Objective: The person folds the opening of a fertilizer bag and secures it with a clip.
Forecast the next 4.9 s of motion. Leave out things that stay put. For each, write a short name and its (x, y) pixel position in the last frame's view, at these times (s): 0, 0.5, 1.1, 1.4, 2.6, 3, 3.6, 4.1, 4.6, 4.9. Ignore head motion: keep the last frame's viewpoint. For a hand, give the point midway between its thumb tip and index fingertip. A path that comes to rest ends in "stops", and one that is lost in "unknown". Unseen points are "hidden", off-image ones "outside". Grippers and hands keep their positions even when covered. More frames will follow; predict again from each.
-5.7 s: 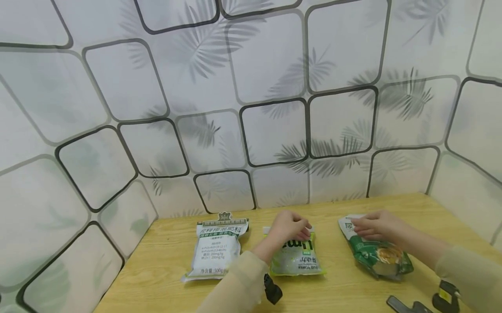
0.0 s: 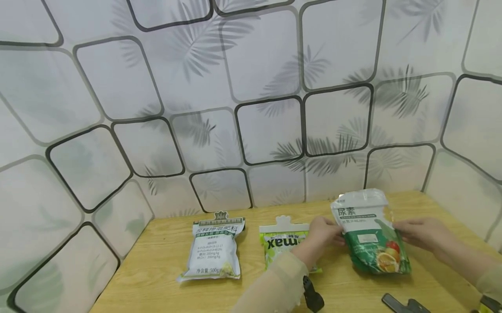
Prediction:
green and white fertilizer pouch: (369, 233) (369, 229) (366, 222) (367, 221) (376, 228) stops
left hand: (344, 228) (343, 224) (342, 219) (343, 218) (348, 228) (349, 223) (346, 213) (349, 203) (346, 198) (345, 195)

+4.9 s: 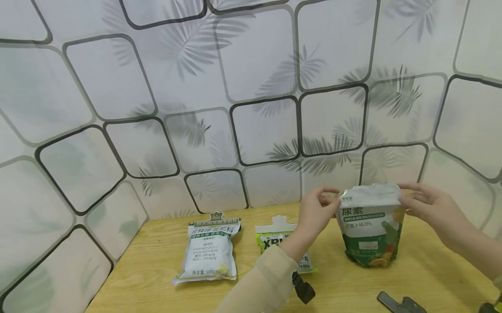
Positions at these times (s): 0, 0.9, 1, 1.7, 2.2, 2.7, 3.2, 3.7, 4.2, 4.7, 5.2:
left hand: (340, 196) (344, 203) (344, 204) (344, 210) stops
right hand: (397, 192) (391, 200) (392, 201) (391, 211) (394, 214) (395, 215) (398, 216) (401, 217) (402, 222) (411, 233) (413, 250)

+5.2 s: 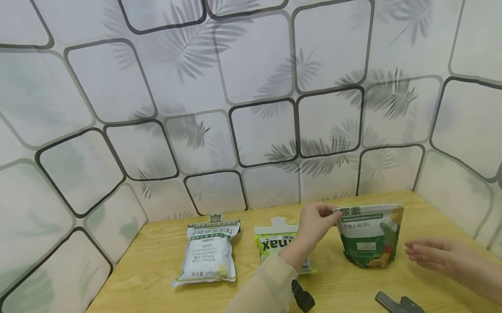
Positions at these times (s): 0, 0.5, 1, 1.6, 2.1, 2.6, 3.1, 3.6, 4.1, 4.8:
black bag clip: (402, 306) (402, 306) (402, 306) (402, 306) (402, 306) (401, 306) (401, 305) (404, 301) (403, 298) (401, 283)
right hand: (411, 249) (406, 266) (404, 271) (405, 280) (407, 295) (408, 300) (408, 298) (407, 291) (402, 286) (394, 271)

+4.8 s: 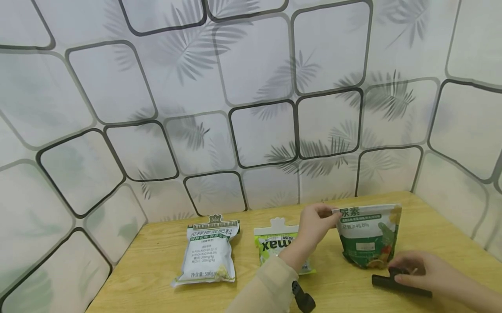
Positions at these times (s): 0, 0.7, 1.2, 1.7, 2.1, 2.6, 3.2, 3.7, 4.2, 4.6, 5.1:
black bag clip: (399, 283) (396, 268) (393, 253) (389, 240) (385, 233) (380, 222) (377, 220) (377, 215) (377, 211) (379, 204) (377, 203)
right hand: (393, 271) (387, 256) (385, 243) (383, 231) (381, 224) (376, 213) (371, 211) (373, 209) (373, 206) (378, 204) (375, 203)

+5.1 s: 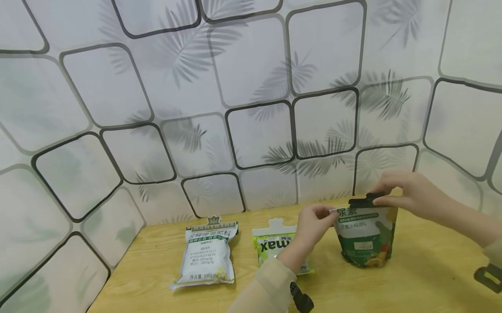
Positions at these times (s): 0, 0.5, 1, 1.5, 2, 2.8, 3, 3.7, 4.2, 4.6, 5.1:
black bag clip: (373, 202) (370, 202) (368, 207) (366, 209) (366, 210) (366, 208) stops
left hand: (338, 213) (338, 213) (338, 213) (338, 212) (338, 213) (338, 214) (338, 215) (338, 218) (340, 224) (341, 227) (342, 229)
right hand: (372, 202) (368, 201) (363, 204) (362, 206) (363, 210) (363, 206) (368, 207) (379, 207) (387, 213) (389, 225) (386, 230)

